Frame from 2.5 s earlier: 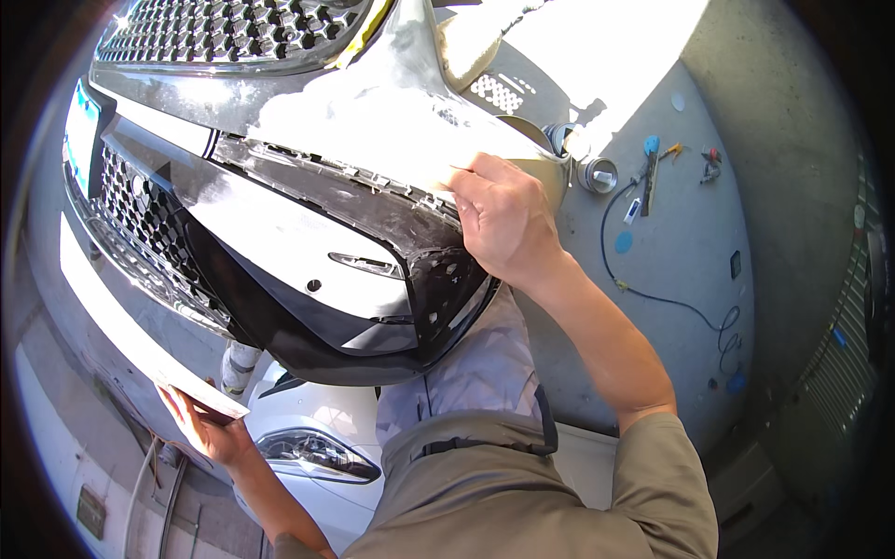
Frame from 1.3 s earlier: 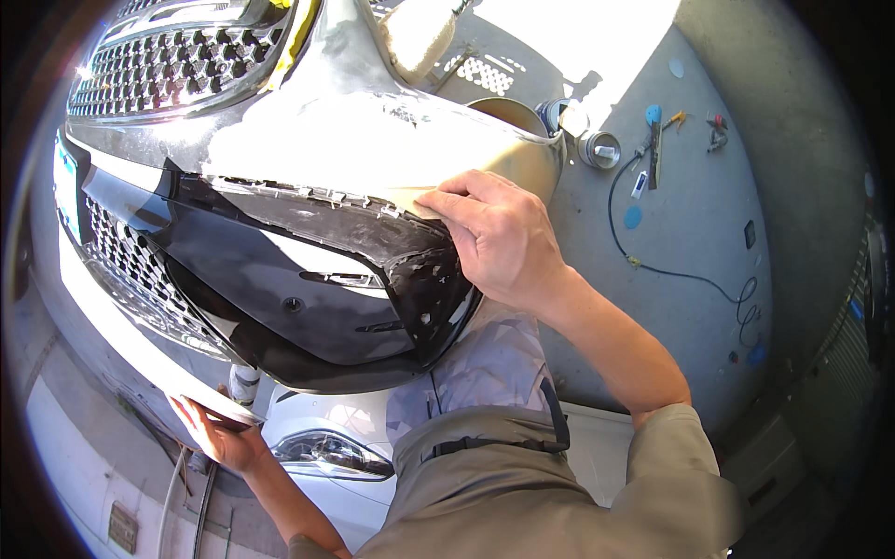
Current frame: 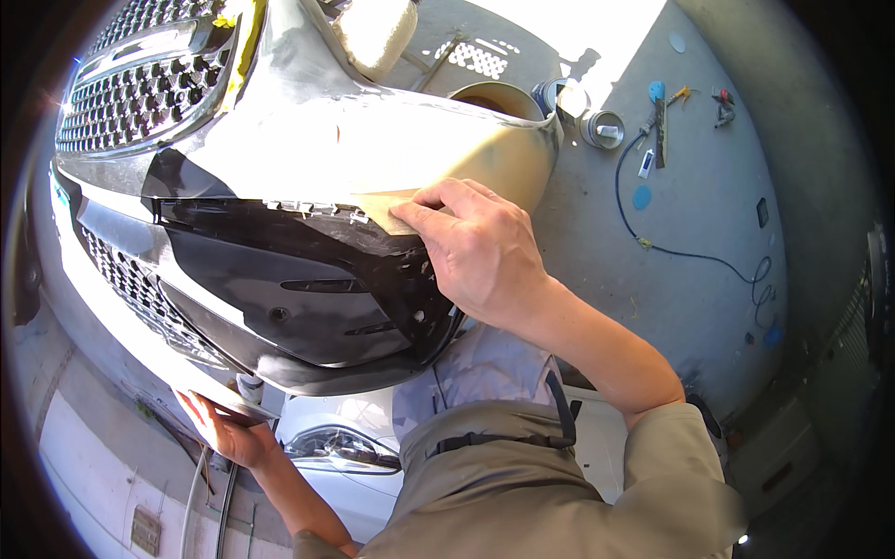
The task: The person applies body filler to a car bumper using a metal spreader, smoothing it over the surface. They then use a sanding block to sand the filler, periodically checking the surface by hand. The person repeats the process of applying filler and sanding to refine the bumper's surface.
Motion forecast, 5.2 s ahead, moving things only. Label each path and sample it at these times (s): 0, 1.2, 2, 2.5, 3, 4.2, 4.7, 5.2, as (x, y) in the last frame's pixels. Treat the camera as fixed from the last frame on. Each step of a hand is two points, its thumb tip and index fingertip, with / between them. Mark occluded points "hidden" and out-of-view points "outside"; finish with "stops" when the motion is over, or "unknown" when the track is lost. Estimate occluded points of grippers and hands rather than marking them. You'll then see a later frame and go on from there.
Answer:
long wide metal spreader blade: (133, 335) (415, 184) (378, 152) (395, 148) (397, 210) (401, 166) (393, 236) (409, 181)
small filler-stained spreader: (389, 210) (478, 257) (441, 218) (456, 216) (457, 287) (461, 244) (446, 326) (476, 262)
left hand: (195, 404)/(178, 378) (312, 228)/(348, 188) (257, 199)/(307, 140) (282, 187)/(331, 136) (282, 247)/(331, 190) (276, 208)/(344, 148) (267, 253)/(330, 207) (256, 235)/(340, 168)
right hand: (427, 211)/(401, 198) (482, 204)/(470, 138) (450, 169)/(429, 131) (469, 167)/(449, 128) (475, 239)/(458, 189) (477, 195)/(458, 147) (469, 283)/(458, 224) (494, 218)/(477, 161)

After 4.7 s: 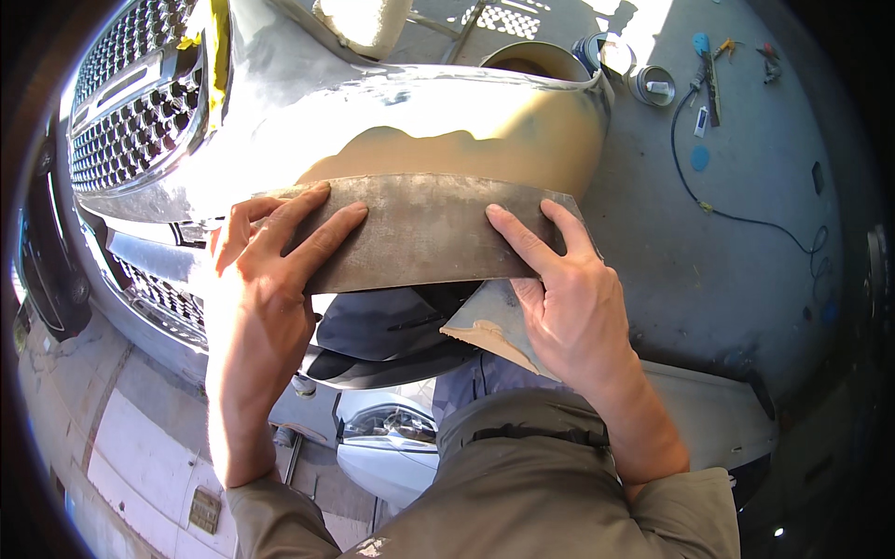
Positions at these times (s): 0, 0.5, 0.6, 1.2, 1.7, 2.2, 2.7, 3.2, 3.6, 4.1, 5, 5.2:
long wide metal spreader blade: (422, 231) (429, 169) (425, 139) (427, 155) (427, 217) (431, 309) (613, 287) (683, 260) (372, 242) (215, 357) (203, 354) (202, 354)
small filler-stained spreader: (489, 324) (518, 254) (515, 218) (508, 239) (502, 313) (505, 395) (753, 344) (671, 373) (657, 195) (408, 116) (502, 102) (512, 98)
left hand: (287, 265)/(347, 207) (267, 254)/(346, 167) (274, 223)/(353, 134) (284, 213)/(355, 143) (287, 254)/(354, 191) (310, 341)/(351, 291) (517, 371)/(535, 298) (624, 366)/(611, 269) (394, 429)/(363, 291) (284, 427)/(260, 370) (266, 415)/(248, 360) (266, 410)/(250, 360)
right hand: (515, 273)/(496, 209) (538, 200)/(509, 137) (530, 163)/(500, 108) (521, 187)/(495, 132) (535, 263)/(507, 201) (537, 339)/(515, 280) (781, 323)/(776, 290) (655, 398)/(641, 422) (673, 240)/(647, 214) (441, 146)/(419, 136) (535, 113)/(505, 93) (541, 109)/(513, 93)

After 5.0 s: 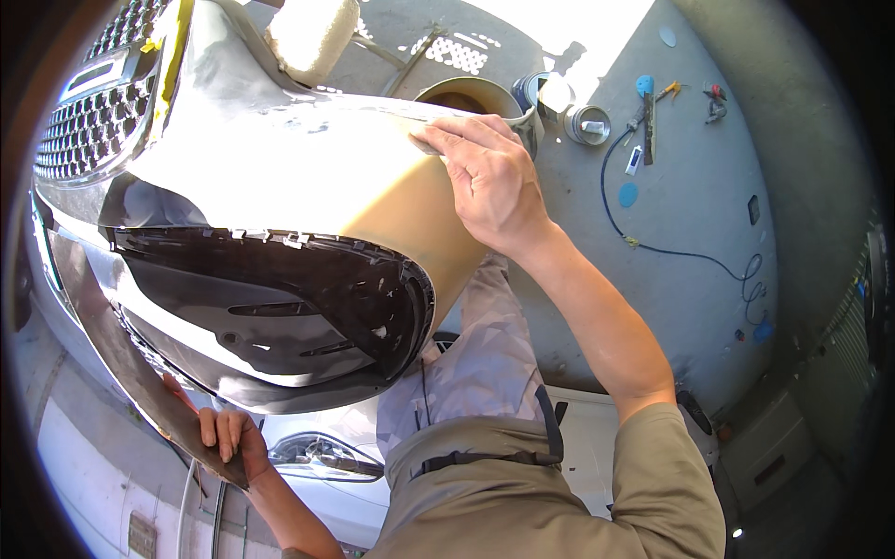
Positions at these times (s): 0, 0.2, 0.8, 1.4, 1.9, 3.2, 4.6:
long wide metal spreader blade: (129, 366) (128, 366) (130, 373) (143, 397) (367, 309) (241, 471) (167, 384)
small filler-stained spreader: (422, 136) (433, 132) (419, 200) (520, 238) (480, 352) (432, 530) (261, 191)
left hand: (186, 434)/(170, 377) (186, 429)/(172, 377) (189, 432)/(175, 382) (205, 455)/(186, 399) (373, 476)/(362, 380) (298, 513)/(255, 484) (203, 418)/(189, 392)
right hand: (453, 148)/(427, 127) (459, 145)/(434, 128) (455, 225)/(432, 207) (540, 268)/(528, 226) (501, 318)/(464, 259) (475, 522)/(427, 539) (277, 194)/(248, 182)

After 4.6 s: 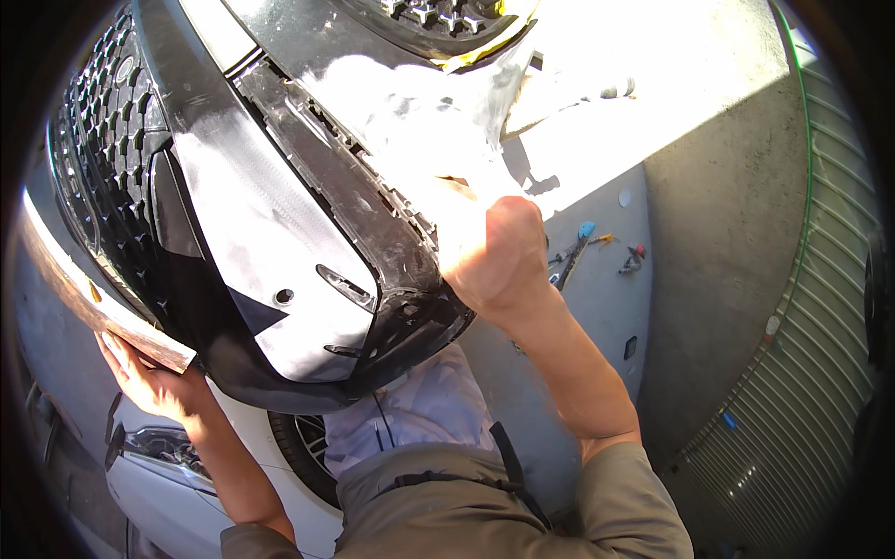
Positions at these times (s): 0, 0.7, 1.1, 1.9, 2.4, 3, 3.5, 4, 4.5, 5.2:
long wide metal spreader blade: (91, 300) (92, 305) (93, 302) (95, 305) (97, 306) (112, 344) (106, 363) (126, 387) (522, 404) (460, 530)
small filler-stained spreader: (445, 189) (459, 142) (470, 162) (399, 181) (607, 133) (481, 182) (456, 148) (547, 239) (561, 382) (560, 475)
left hand: (126, 373)/(109, 327) (139, 393)/(104, 332) (127, 384)/(103, 329) (136, 384)/(107, 332) (127, 377)/(107, 336) (187, 426)/(166, 350) (173, 442)/(135, 363) (162, 440)/(144, 375) (464, 489)/(455, 420) (415, 558)/(411, 535)
right hand: (455, 202)/(441, 173) (497, 194)/(489, 191) (475, 219)/(488, 220) (437, 207)/(426, 173) (558, 178)/(576, 131) (482, 226)/(462, 191) (445, 190)/(433, 156) (578, 261)/(561, 215) (599, 364)/(571, 310) (578, 481)/(594, 450)

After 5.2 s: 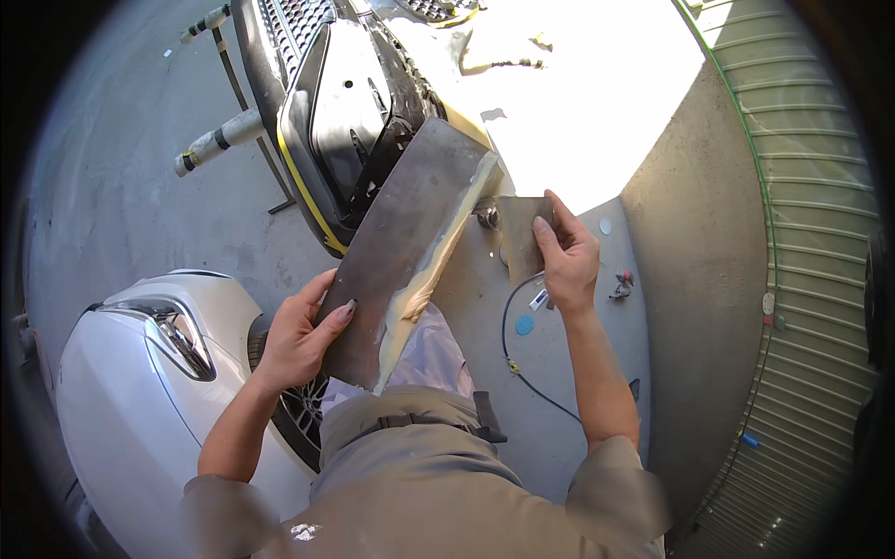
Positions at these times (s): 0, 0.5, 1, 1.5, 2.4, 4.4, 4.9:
long wide metal spreader blade: (413, 252) (501, 305) (604, 349) (593, 346) (508, 285) (524, 255) (524, 255)
small filler-stained spreader: (523, 235) (501, 343) (624, 360) (648, 353) (588, 336) (606, 334) (633, 381)
medium shiny metal scraper plate: hidden (508, 213) (508, 213) (508, 213) (508, 213) (624, 301) (630, 412)
left hand: (350, 306)/(356, 273) (457, 345)/(458, 312) (580, 367)/(578, 340) (575, 362)/(567, 352) (496, 288)/(486, 286) (581, 321)/(584, 311) (577, 413)/(583, 401)
right hand: (538, 221)/(544, 194) (523, 326)/(530, 297) (633, 355)/(633, 338) (656, 357)/(663, 340) (594, 335)/(596, 318) (602, 350)/(600, 343) (636, 383)/(638, 370)

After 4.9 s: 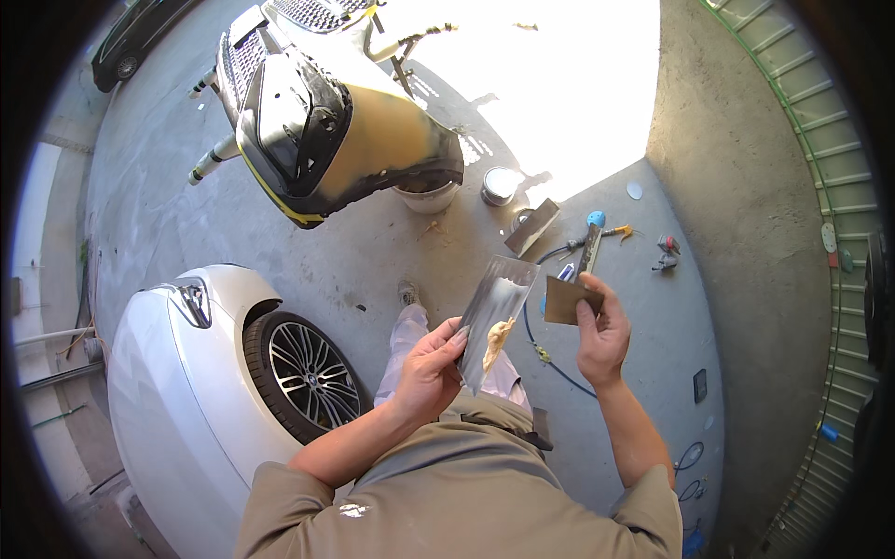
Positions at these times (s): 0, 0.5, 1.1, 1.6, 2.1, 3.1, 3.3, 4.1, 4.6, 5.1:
small filler-stained spreader: (568, 300) (489, 319) (373, 364) (380, 288) (451, 224) (372, 211) (376, 186) stops
medium shiny metal scraper plate: (495, 314) (401, 340) (333, 296) (364, 236) (395, 157) (298, 175) (293, 188) (308, 186) (299, 180) (297, 180)
left hand: (457, 336)/(476, 323) (377, 350)/(393, 332) (323, 304)/(337, 290) (340, 271)/(362, 262) (359, 195)/(369, 181) (279, 175)/(288, 176) (280, 184)/(277, 187) stops
right hand: (577, 304)/(571, 281) (496, 317)/(513, 281) (378, 359)/(386, 326) (377, 328)/(354, 308) (458, 257)/(445, 231) (371, 217)/(377, 205) (375, 199)/(379, 185) stops

